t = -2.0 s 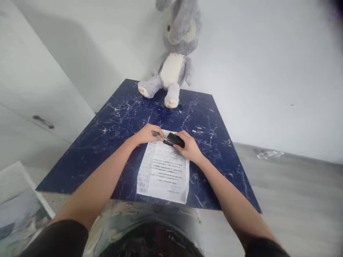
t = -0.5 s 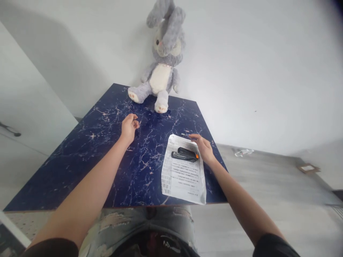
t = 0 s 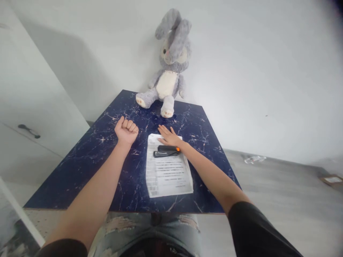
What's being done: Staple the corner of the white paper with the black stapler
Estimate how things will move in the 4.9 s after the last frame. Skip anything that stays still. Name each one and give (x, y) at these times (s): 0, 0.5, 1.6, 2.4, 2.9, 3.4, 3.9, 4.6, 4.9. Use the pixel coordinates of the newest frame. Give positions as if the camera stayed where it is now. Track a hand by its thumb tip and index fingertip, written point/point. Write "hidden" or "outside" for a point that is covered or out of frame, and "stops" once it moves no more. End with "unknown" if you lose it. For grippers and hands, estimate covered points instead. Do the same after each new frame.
black stapler: (167, 151) (167, 151) (160, 152) (160, 153) (160, 155) (160, 154) (161, 153) (161, 154) (178, 144)
white printed paper: (168, 166) (143, 166) (164, 168) stops
left hand: (123, 114)/(122, 129) (110, 115)/(112, 129) (156, 136)/(156, 135) (153, 132)/(153, 132) (153, 131)/(153, 132) (149, 129)/(152, 130) (156, 134)/(158, 133) (156, 137)/(160, 131) (154, 135)/(155, 131)
right hand: (158, 140)/(157, 129) (140, 137)/(140, 126) (156, 156)/(156, 146) (160, 157)/(159, 148) (161, 158)/(162, 154) (161, 157)/(161, 150) (161, 158)/(161, 149) (163, 157)/(161, 151) (175, 141)/(179, 140)

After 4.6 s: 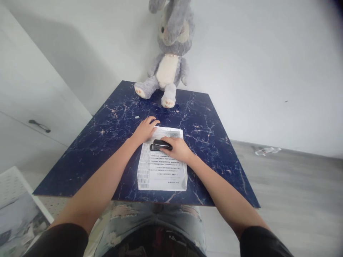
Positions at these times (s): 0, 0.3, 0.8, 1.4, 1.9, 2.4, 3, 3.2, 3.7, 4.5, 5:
black stapler: (161, 146) (178, 136) (183, 133) (181, 135) (184, 134) (197, 127) (175, 119) (173, 122) (171, 124) (166, 143) (170, 144)
white printed paper: (163, 159) (163, 159) (163, 159) (163, 159) (161, 149) (162, 150) (158, 154) (159, 157) (158, 159) (155, 164) (164, 156)
left hand: (155, 128)/(160, 122) (153, 126)/(154, 122) (153, 125)/(154, 127) (152, 126)/(154, 128) (151, 119)/(150, 116) (156, 125)/(155, 123) (157, 124)/(159, 125) (158, 126)/(160, 126) (158, 127)/(160, 124) (159, 135)/(166, 131) (157, 129)/(161, 126)
right hand: (162, 149)/(160, 142) (174, 132)/(178, 131) (187, 126)/(186, 122) (181, 130)/(181, 124) (187, 128)/(185, 123) (198, 125)/(197, 119) (179, 124)/(172, 119) (179, 126)/(172, 125) (174, 129)/(172, 127) (170, 146)/(165, 145) (173, 148)/(166, 138)

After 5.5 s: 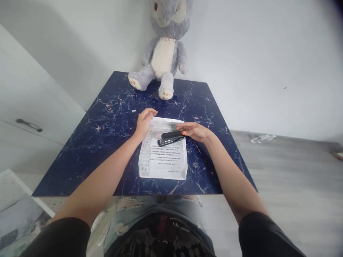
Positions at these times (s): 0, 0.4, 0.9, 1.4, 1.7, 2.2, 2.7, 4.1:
black stapler: (171, 138) (170, 139) (168, 123) (170, 130) (170, 135) (171, 136) (171, 136) (168, 135)
small strip of staples: hidden hidden hidden (140, 105) (152, 114) (172, 128) (196, 122) (149, 114)
left hand: (153, 114)/(157, 113) (152, 112)/(156, 113) (157, 115)/(163, 118) (142, 106)/(143, 104) (165, 125)/(164, 124) (171, 132)/(172, 132) (149, 113)/(150, 120) (154, 115)/(154, 113)
right hand: (183, 135)/(178, 127) (174, 144)/(171, 135) (181, 131)/(172, 129) (170, 136)/(174, 132) (170, 144)/(173, 132) (172, 133)/(172, 132) (198, 122)/(198, 122) (168, 142)/(167, 128)

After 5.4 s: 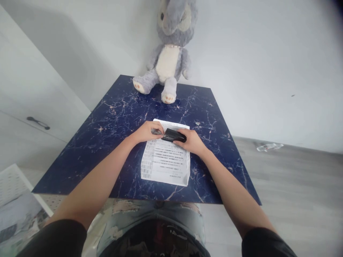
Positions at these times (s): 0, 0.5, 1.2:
black stapler: (174, 136) (177, 136) (169, 141)

